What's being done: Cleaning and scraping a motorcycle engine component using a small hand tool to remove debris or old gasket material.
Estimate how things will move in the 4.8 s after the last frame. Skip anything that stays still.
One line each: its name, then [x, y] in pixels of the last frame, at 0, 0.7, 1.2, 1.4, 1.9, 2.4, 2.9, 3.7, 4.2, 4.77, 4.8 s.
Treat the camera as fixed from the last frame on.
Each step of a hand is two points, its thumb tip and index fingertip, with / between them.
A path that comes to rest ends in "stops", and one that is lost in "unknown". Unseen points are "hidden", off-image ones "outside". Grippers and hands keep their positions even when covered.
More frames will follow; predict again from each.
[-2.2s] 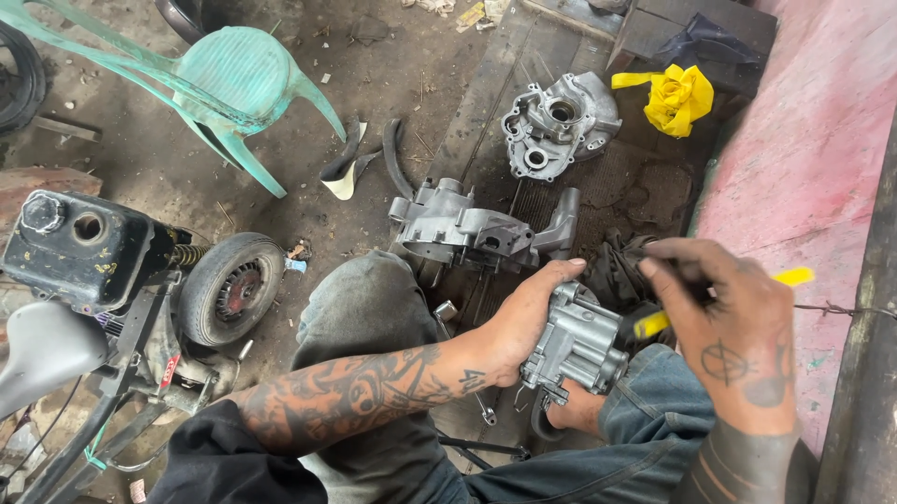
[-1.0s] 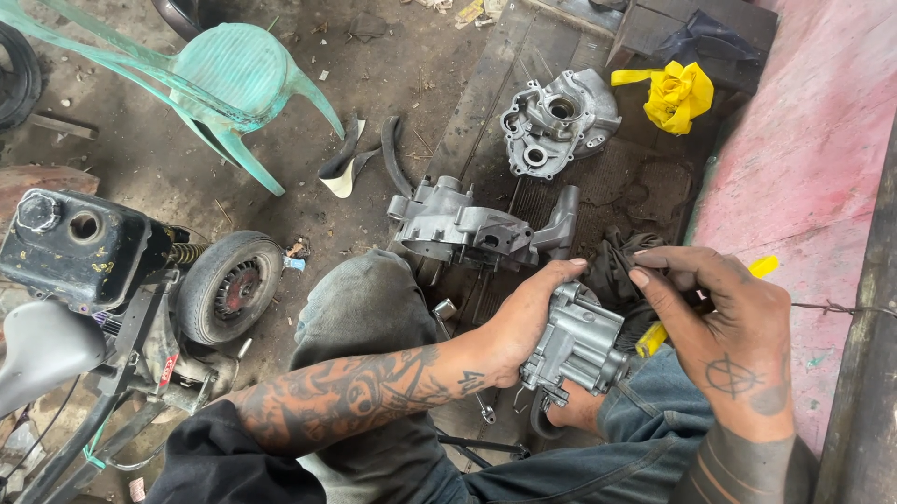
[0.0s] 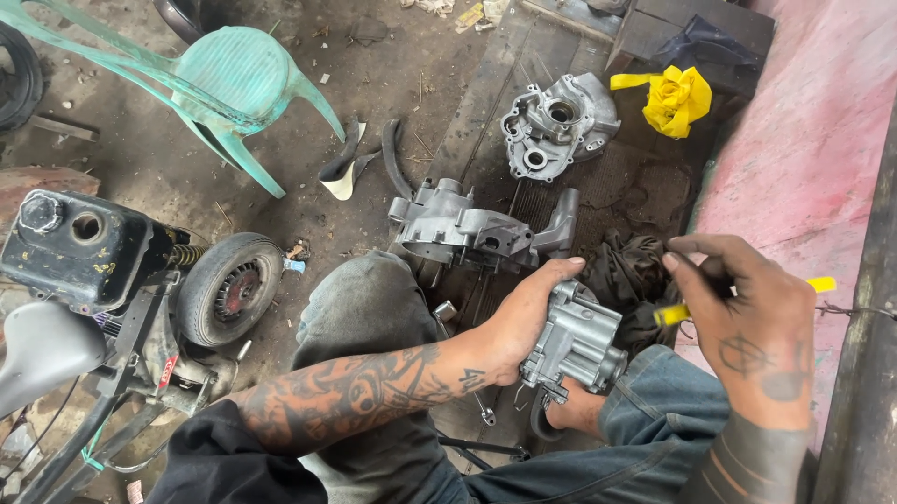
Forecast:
yellow-handled brush tool: [673, 315] [660, 310] [671, 338] [647, 317] [662, 331] [656, 334] [656, 330] [639, 325] [629, 330] [633, 344] [631, 336]
right hand: [671, 261]/[677, 244] [662, 260]/[669, 245] [659, 270]/[666, 255] [644, 264]/[647, 247] [657, 267]/[661, 252] [650, 269]/[656, 251] [656, 264]/[662, 250] [634, 264]/[637, 250] [612, 276]/[614, 255] stops

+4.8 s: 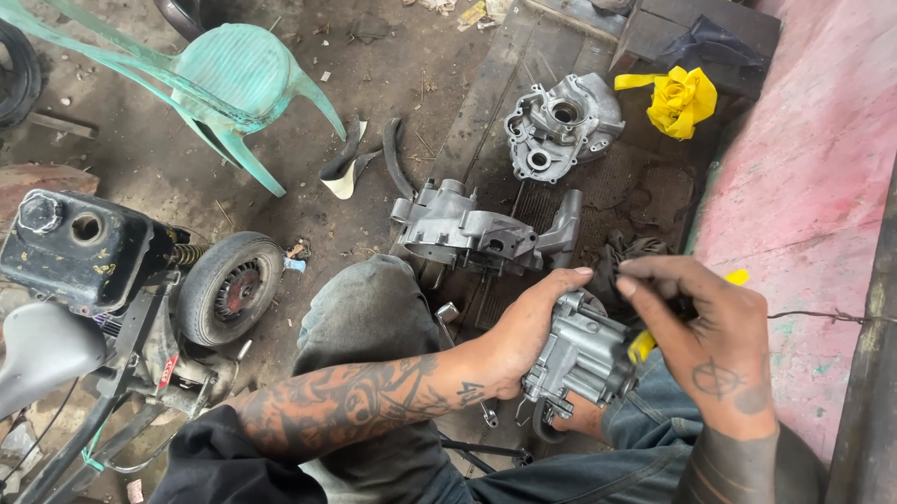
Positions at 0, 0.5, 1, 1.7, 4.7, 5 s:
silver metal engine component: [580, 356] [581, 351] [580, 351] [585, 352] [485, 285] [489, 286]
yellow-handled brush tool: [642, 346] [654, 335] [642, 338] [670, 311] [603, 206] [581, 254]
left hand: [583, 270]/[594, 293] [582, 269]/[595, 287] [580, 269]/[601, 282] [588, 270]/[589, 296] [453, 210]/[461, 227] [455, 212]/[463, 232]
right hand: [624, 288]/[627, 269] [642, 276]/[650, 257] [623, 286]/[628, 265] [678, 250]/[686, 256] [585, 115]/[610, 152] [551, 190]/[582, 227]

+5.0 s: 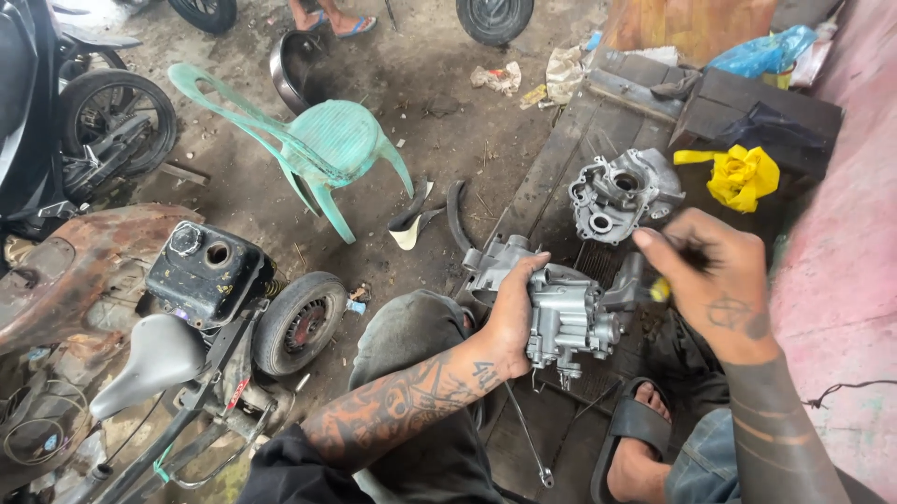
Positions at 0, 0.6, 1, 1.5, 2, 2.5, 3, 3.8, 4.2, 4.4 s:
silver metal engine component: [569, 319] [588, 332] [609, 336] [615, 342] [616, 341] [620, 340] [623, 342] stops
yellow-handled brush tool: [660, 290] [697, 331] [652, 316] [653, 313] [662, 317] [664, 318] [669, 312] [670, 310] [666, 326] [669, 312]
left hand: [542, 253]/[547, 271] [564, 262]/[577, 269] [584, 262]/[588, 277] [593, 265]/[596, 281] [594, 264]/[601, 280] [598, 265]/[604, 282] [601, 267]/[611, 283] [606, 269]/[615, 283] [609, 271]/[620, 285] [609, 267]/[630, 291]
right hand: [633, 236]/[661, 267] [660, 268]/[695, 297] [635, 262]/[678, 288] [637, 261]/[665, 288] [640, 262]/[668, 288] [641, 261]/[676, 289] [647, 260]/[683, 286] [644, 262]/[683, 289] [638, 271]/[669, 294] [648, 263]/[687, 286]

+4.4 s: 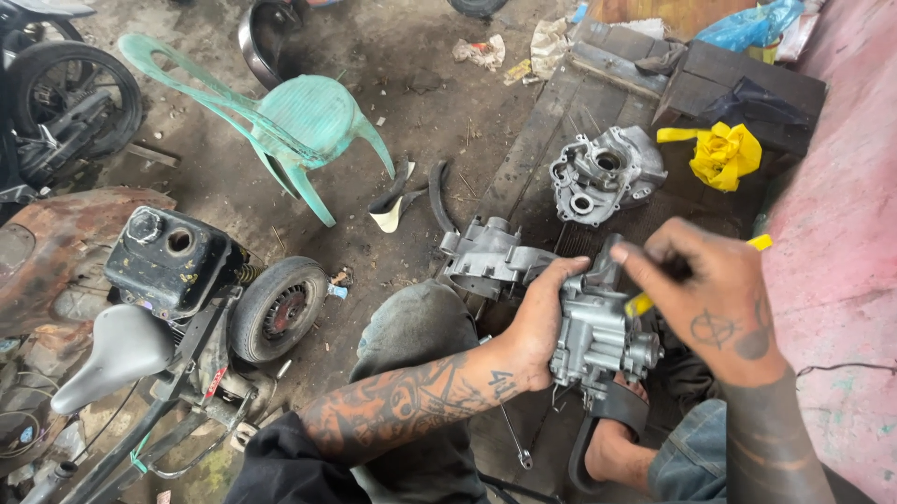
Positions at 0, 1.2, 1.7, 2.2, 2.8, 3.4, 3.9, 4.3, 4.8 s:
yellow-handled brush tool: [639, 305] [656, 333] [663, 320] [659, 302] [660, 297] [661, 301] [648, 334] [663, 307] [656, 314]
right hand: [618, 252]/[658, 278] [622, 270]/[659, 295] [635, 261]/[678, 287] [637, 254]/[680, 276] [642, 248]/[683, 273] [638, 266]/[671, 280] [624, 282]/[663, 296] [634, 267]/[677, 285] [625, 271]/[660, 286]

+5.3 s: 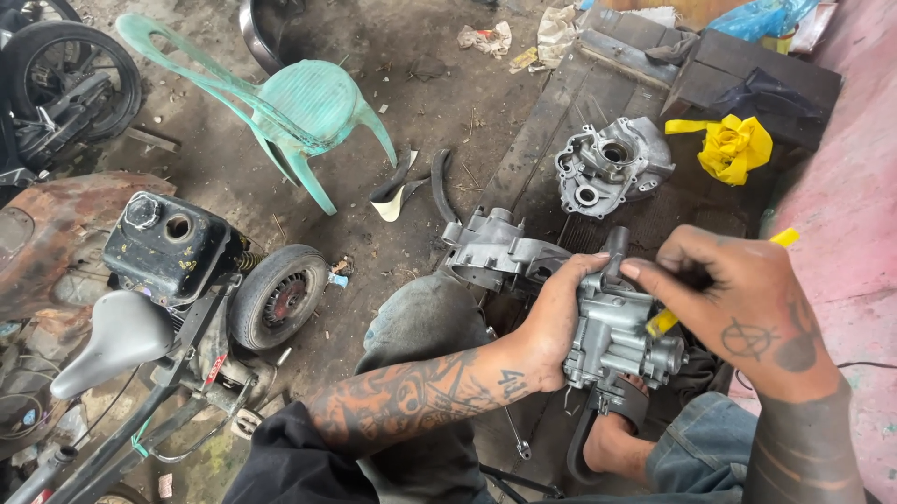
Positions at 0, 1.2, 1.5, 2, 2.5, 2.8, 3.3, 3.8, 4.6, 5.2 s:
yellow-handled brush tool: [662, 322] [665, 321] [670, 311] [662, 316] [681, 325] [669, 327] [671, 321] [677, 306] [686, 308] [691, 317]
right hand: [635, 267]/[671, 283] [636, 267]/[674, 283] [638, 259]/[677, 279] [638, 258]/[677, 279] [646, 254]/[681, 278] [642, 261]/[681, 283] [643, 259]/[678, 276] [655, 253]/[695, 274] [661, 259]/[694, 271] [659, 266]/[704, 281]

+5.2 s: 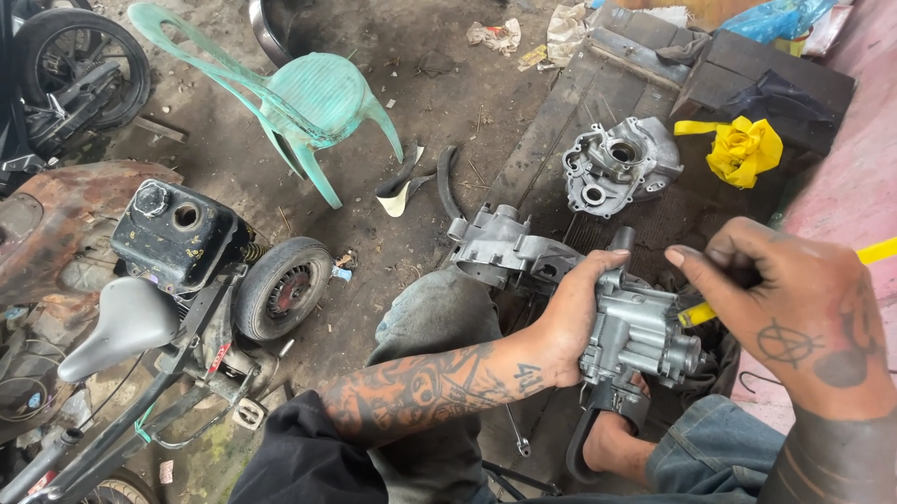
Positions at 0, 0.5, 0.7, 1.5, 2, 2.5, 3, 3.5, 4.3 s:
yellow-handled brush tool: [698, 315] [689, 322] [710, 310] [699, 292] [692, 303] [696, 317] [708, 292] [696, 302] [697, 315]
left hand: [618, 250]/[627, 269] [621, 250]/[636, 273] [617, 246]/[635, 273] [614, 243]/[633, 278] [618, 244]/[637, 274] [620, 248]/[633, 270] [623, 247]/[638, 284] [616, 247]/[632, 269] [625, 248]/[647, 288]
right hand: [667, 263]/[712, 279] [664, 263]/[702, 281] [684, 255]/[728, 280] [680, 240]/[721, 265] [670, 248]/[712, 274] [672, 253]/[713, 274] [691, 244]/[734, 270] [672, 254]/[716, 280] [673, 258]/[714, 273]

